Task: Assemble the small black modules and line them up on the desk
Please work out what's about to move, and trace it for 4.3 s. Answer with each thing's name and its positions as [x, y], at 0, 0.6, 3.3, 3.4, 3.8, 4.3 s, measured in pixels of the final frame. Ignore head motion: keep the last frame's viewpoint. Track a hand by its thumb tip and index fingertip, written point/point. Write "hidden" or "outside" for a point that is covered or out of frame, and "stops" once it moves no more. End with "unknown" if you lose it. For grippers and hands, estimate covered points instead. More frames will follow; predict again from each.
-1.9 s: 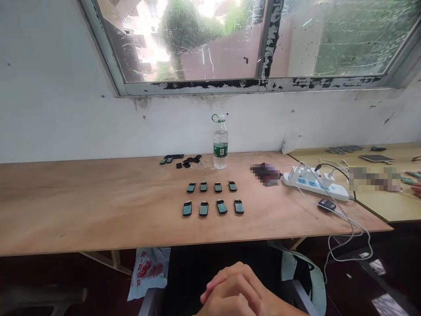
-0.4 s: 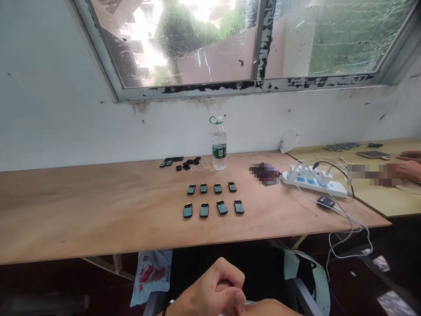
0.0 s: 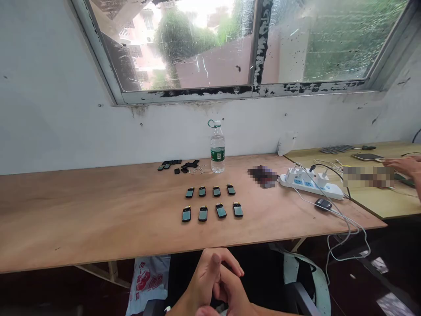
left hand: [216, 247]/[238, 273] [195, 240]/[209, 268] [198, 222]/[199, 242] unknown

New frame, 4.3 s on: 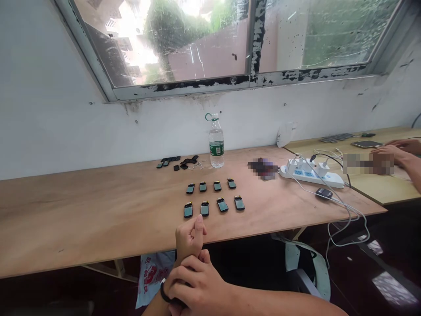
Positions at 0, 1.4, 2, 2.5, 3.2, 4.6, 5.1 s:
left hand: [201, 218]/[201, 237] [194, 188]/[192, 190] [188, 192]/[190, 191] [189, 193]/[190, 192] [193, 193]/[190, 192] [204, 190]/[206, 189] [205, 191]/[206, 190]
right hand: [173, 299]/[171, 294] [198, 180]/[190, 183] [197, 184]/[194, 189] [192, 186]/[193, 187] [198, 182]/[193, 183] [207, 183]/[207, 185] [210, 186]/[212, 189]

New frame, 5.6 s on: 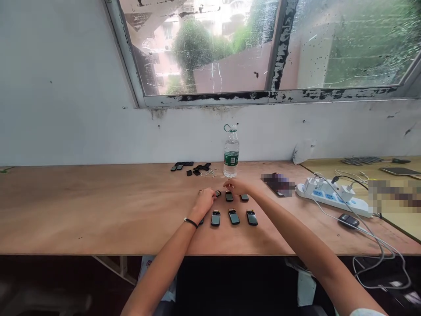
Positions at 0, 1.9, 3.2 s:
left hand: [215, 198]/[217, 199] [230, 199]/[230, 198] [245, 198]/[246, 199]
right hand: [230, 189]/[223, 188] [236, 187]/[231, 188] [248, 187]/[247, 187]

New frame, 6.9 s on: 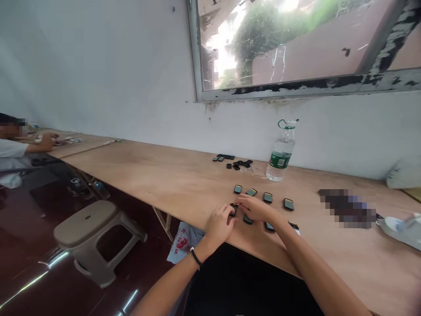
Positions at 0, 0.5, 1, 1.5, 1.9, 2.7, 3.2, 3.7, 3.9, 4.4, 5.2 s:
small black module with screen: [248, 219] [248, 219] [248, 219] [248, 219] [248, 219] [248, 219] [248, 219] [251, 212] stops
left hand: [235, 219]/[236, 215] [231, 215]/[232, 217] [231, 215]/[234, 216] [231, 216]/[234, 217] [231, 215]/[234, 217] [233, 216]/[235, 216] [235, 215]/[238, 209] [254, 221]/[253, 221] [251, 222]/[252, 222] [252, 221]/[253, 222] [254, 222]/[255, 218]
right hand: [243, 205]/[235, 208] [239, 204]/[238, 206] [242, 197]/[235, 197] [234, 206]/[234, 208] [235, 205]/[241, 213] [236, 206]/[232, 210] [258, 202]/[248, 207] [257, 207]/[250, 208] [260, 209]/[252, 209] [254, 209]/[253, 209] [269, 205]/[261, 209]

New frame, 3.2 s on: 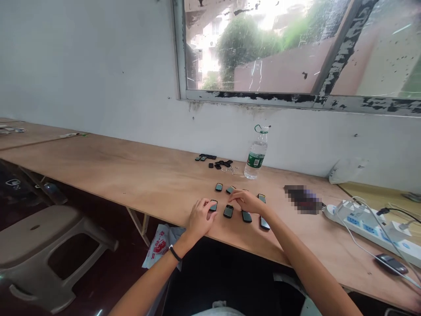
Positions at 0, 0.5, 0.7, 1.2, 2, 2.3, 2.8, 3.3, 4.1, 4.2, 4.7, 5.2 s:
left hand: [215, 212]/[219, 206] [232, 216]/[231, 216] [230, 217]/[230, 218] [231, 216]/[231, 217] [233, 217]/[233, 214] [243, 221]/[243, 219] [247, 219]/[247, 218] [246, 216]/[247, 216] [251, 218]/[249, 216] [254, 219]/[252, 216] [267, 224]/[267, 226] [263, 222]/[266, 226]
right hand: [236, 199]/[227, 204] [235, 204]/[229, 205] [238, 205]/[231, 205] [232, 205]/[232, 205] [246, 201]/[238, 205] [250, 206]/[242, 208] [250, 208]/[245, 208] [248, 208]/[247, 207] [261, 204]/[255, 206] [266, 208]/[259, 209] [270, 215]/[266, 214] [269, 211]/[267, 211]

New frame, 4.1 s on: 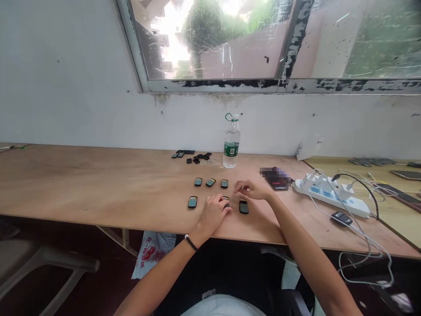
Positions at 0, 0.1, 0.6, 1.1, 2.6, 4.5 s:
left hand: [231, 208]/[229, 207] [234, 209]/[232, 206] [246, 211]/[246, 212] [242, 210]/[245, 213] [191, 175]/[192, 176] [196, 184]/[197, 182]
right hand: [239, 192]/[234, 196] [244, 196]/[238, 198] [248, 201]/[245, 201] [246, 197]/[245, 198] [252, 184]/[249, 185] [203, 184]/[202, 180]

